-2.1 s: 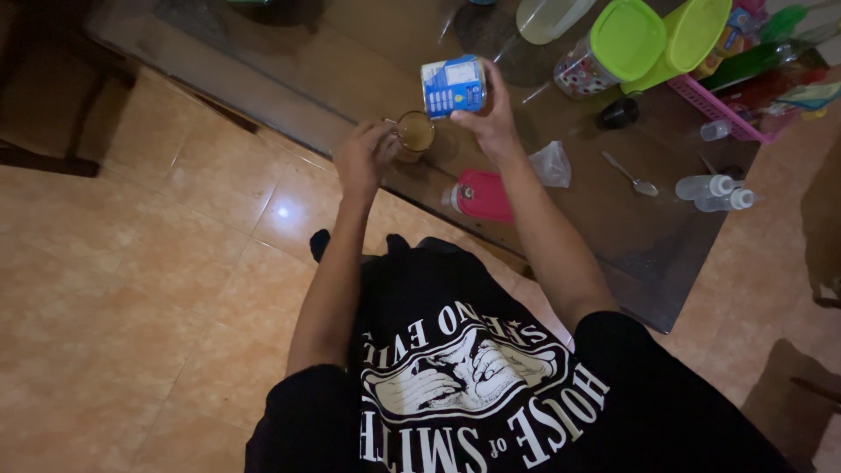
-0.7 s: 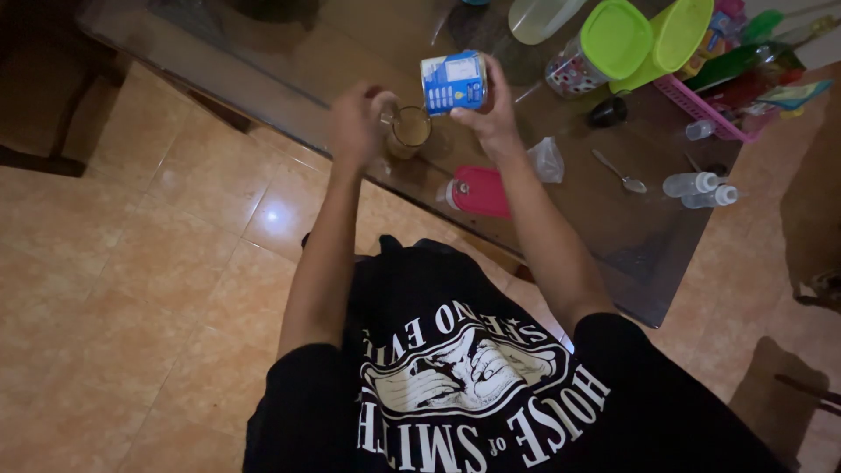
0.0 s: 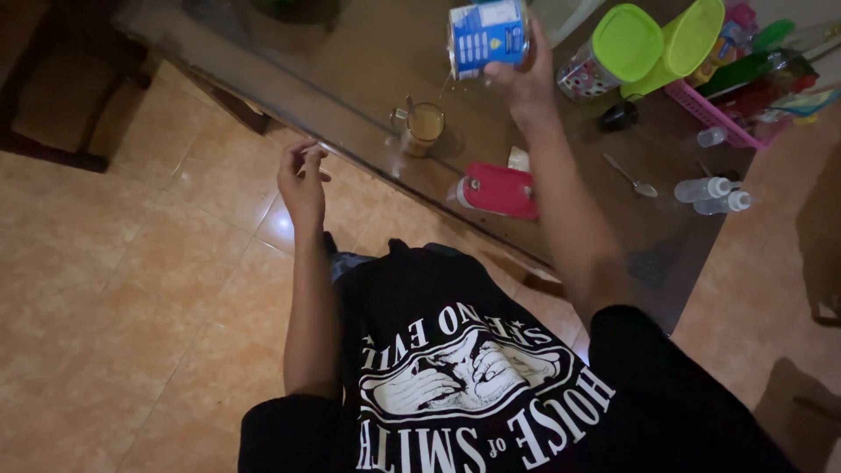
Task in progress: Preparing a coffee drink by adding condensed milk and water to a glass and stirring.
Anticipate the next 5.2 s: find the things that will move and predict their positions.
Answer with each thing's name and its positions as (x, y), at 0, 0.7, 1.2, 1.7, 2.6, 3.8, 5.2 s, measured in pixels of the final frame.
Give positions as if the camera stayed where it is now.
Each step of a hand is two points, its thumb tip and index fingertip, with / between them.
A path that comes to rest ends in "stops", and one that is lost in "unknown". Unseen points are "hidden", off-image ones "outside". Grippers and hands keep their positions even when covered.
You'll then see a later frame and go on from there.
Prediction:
blue and white condensed milk can: (489, 37) (485, 32) (473, 53) (466, 90) (466, 103) (443, 103) (443, 143)
left hand: (314, 149)/(315, 141) (306, 166)/(307, 156) (305, 168)/(306, 157) (314, 171)/(314, 160) (320, 174)/(321, 163) (329, 170)/(329, 159) (451, 160)/(432, 149)
right hand: (490, 68)/(518, 9) (492, 52)/outside (476, 84)/(499, 19) (465, 113)/(483, 65) (474, 125)/(485, 82) (445, 131)/(460, 70) (446, 168)/(468, 136)

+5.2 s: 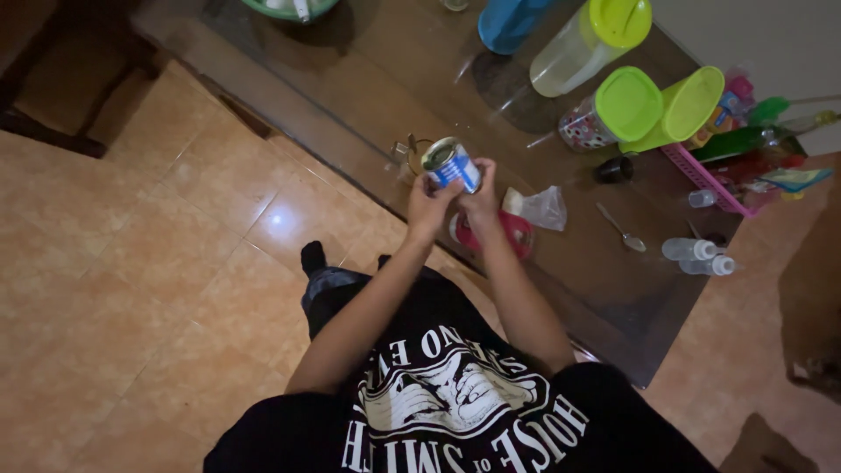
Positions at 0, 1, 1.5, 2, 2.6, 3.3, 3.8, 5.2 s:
blue and white condensed milk can: (452, 166) (470, 188) (590, 290) (611, 333) (598, 320) (596, 313) (553, 317) (530, 312)
red plastic lid: (499, 235) (499, 235) (511, 244) (542, 248) (538, 255) (537, 257) (541, 256) (548, 248)
clear oval plastic container: (460, 233) (499, 249) (515, 256) (554, 265) (573, 275) (561, 279) (570, 279) (596, 284)
left hand: (458, 183)/(440, 170) (470, 214)/(451, 168) (495, 280)/(531, 223) (524, 272)/(552, 220) (526, 281)/(557, 237) (523, 275)/(555, 241) (534, 279)/(556, 238) (549, 272)/(564, 238)
right hand: (452, 189)/(476, 161) (462, 230)/(500, 176) (567, 294)/(609, 290) (591, 338)/(627, 333) (579, 329)/(616, 316) (576, 321)/(611, 309) (543, 331)/(573, 299) (523, 334)/(541, 295)

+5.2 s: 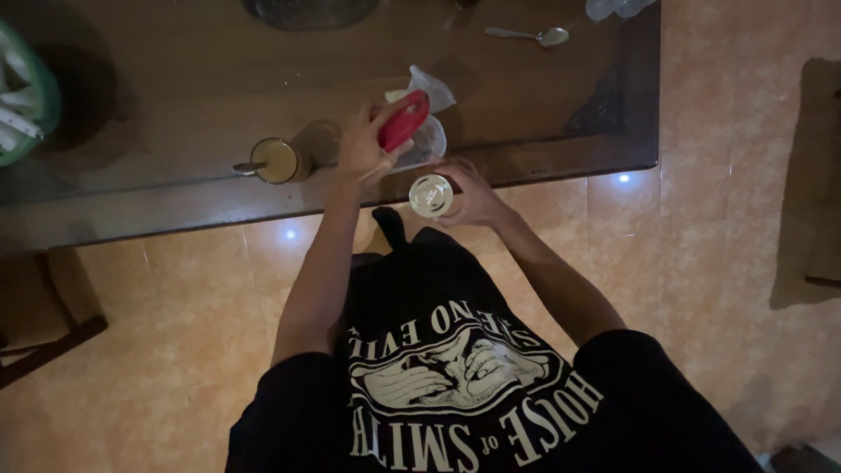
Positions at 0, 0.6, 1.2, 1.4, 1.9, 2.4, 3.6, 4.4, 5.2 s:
blue and white condensed milk can: (432, 196) (431, 195) (436, 193) (430, 190) (450, 137) (414, 144) hidden hidden hidden
red plastic lid: (402, 121) (394, 116) (370, 116) (356, 114) (316, 137) (334, 196) (395, 155) (383, 166) (374, 155)
clear oval plastic container: (415, 145) (415, 144) (413, 150) (413, 150) (413, 150) (413, 150) (400, 178) (383, 180) hidden
left hand: (413, 148)/(402, 101) (402, 139)/(389, 108) (364, 115)/(368, 107) (360, 115)/(355, 103) (327, 142)/(302, 118) (348, 201)/(306, 166) (422, 179)/(392, 116) (349, 167)/(341, 158) (377, 155)/(357, 126)
right hand: (440, 221)/(433, 172) (435, 218)/(436, 168) (435, 218)/(440, 165) (427, 215)/(432, 161) (443, 160)/(467, 112) (404, 165)/(429, 115) (434, 153)/(442, 120) (424, 155)/(414, 119) (381, 149)/(365, 122)

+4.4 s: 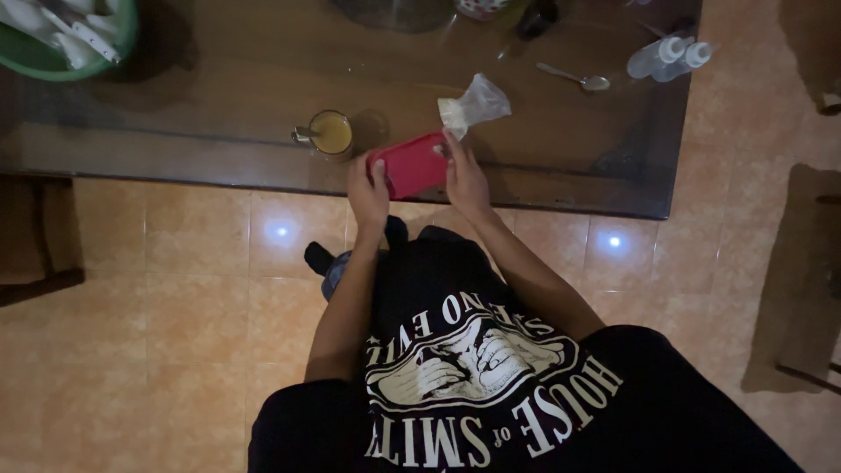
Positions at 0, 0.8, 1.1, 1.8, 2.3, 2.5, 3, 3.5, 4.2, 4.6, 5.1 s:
red plastic lid: (411, 167) (378, 112) (358, 71) (385, 147) (484, 162) (503, 154) (499, 103) outside outside outside outside
clear oval plastic container: (414, 177) hidden hidden (382, 159) (472, 169) (496, 157) (485, 111) outside outside outside outside
left hand: (378, 162)/(370, 153) (407, 156)/(394, 125) (405, 162)/(388, 123) (373, 192)/(351, 163) (338, 208)/(326, 184) (317, 218)/(308, 200) (286, 217)/(270, 197) (292, 156)/(279, 135) (395, 141)/(411, 116) (521, 78)/(544, 20) (304, 7)/outside
right hand: (451, 164)/(449, 129) (411, 151)/(402, 124) (408, 153)/(398, 124) (387, 209)/(395, 154) (480, 212)/(525, 172) (506, 176)/(556, 141) (495, 124)/(538, 79) (504, 81)/(533, 34) (558, 1)/outside (542, 33)/outside (381, 77)/(407, 41)

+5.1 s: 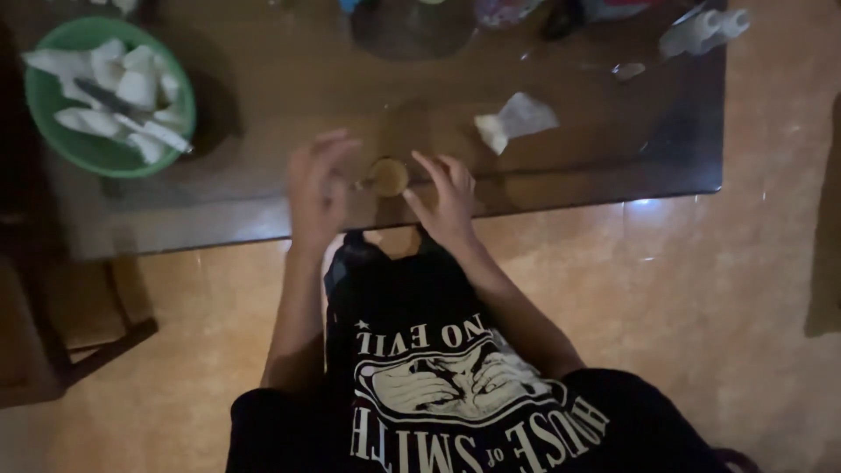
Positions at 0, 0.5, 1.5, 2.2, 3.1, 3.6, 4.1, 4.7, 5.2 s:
glass mug of coffee: (388, 177) (380, 192) (372, 184) (291, 60) (305, 101) (345, 72) (306, 100) (283, 88) (264, 105)
metal stirring spoon: (363, 183) (364, 203) (324, 185) outside (47, 190) (186, 77) (49, 97) hidden hidden
left hand: (337, 178)/(352, 144) (352, 211)/(350, 206) (329, 196)/(332, 201) (115, 20)/(167, 70) (159, 43)/(199, 90) (206, 21)/(250, 14) (121, 37)/(178, 96) (40, 23)/(143, 94) outside/(97, 111)
right hand: (405, 191)/(418, 156) (378, 189)/(380, 187) (354, 172)/(350, 164) outside (179, 56)/(193, 18) outside outside outside unknown

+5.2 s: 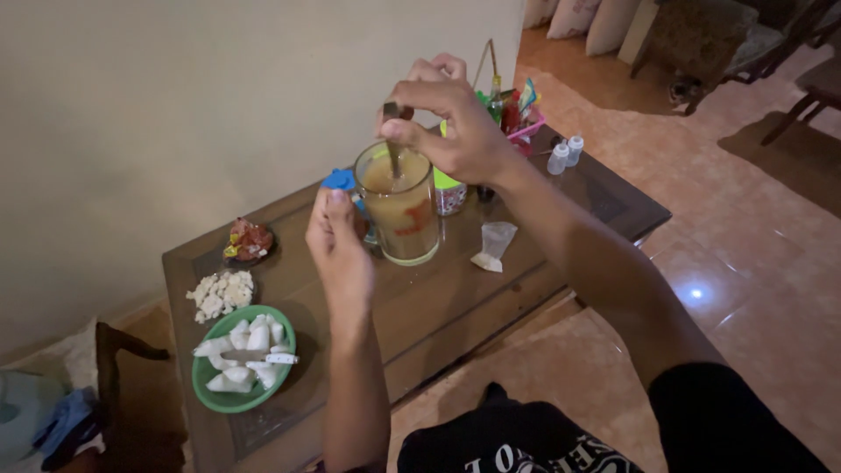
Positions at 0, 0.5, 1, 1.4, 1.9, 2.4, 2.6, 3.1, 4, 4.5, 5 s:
glass mug of coffee: (399, 204) (397, 213) (402, 228) (406, 229) (403, 228) (403, 231) (401, 232) (404, 231) (409, 228) (417, 232) (417, 237)
metal stirring spoon: (393, 142) (397, 150) (399, 172) (390, 180) (389, 179) (388, 176) (388, 174) (399, 179) (399, 182) (403, 194) (403, 199)
left hand: (333, 193)/(360, 205) (328, 203)/(351, 224) (336, 217)/(357, 238) (343, 222)/(364, 235) (341, 221)/(363, 236) (342, 224)/(361, 246) (342, 224)/(358, 245) (344, 225)/(362, 245) (352, 225)/(364, 249) (363, 228)/(377, 250) (367, 236)/(379, 258)
right hand: (385, 136)/(389, 131) (391, 144)/(394, 140) (394, 165)/(384, 162) (385, 178)/(380, 169) (383, 174)/(380, 168) (379, 175)/(375, 167) (377, 170)/(375, 166) (391, 173)/(388, 166) (396, 174)/(392, 168) (399, 187)/(396, 176) (401, 189)/(400, 185)

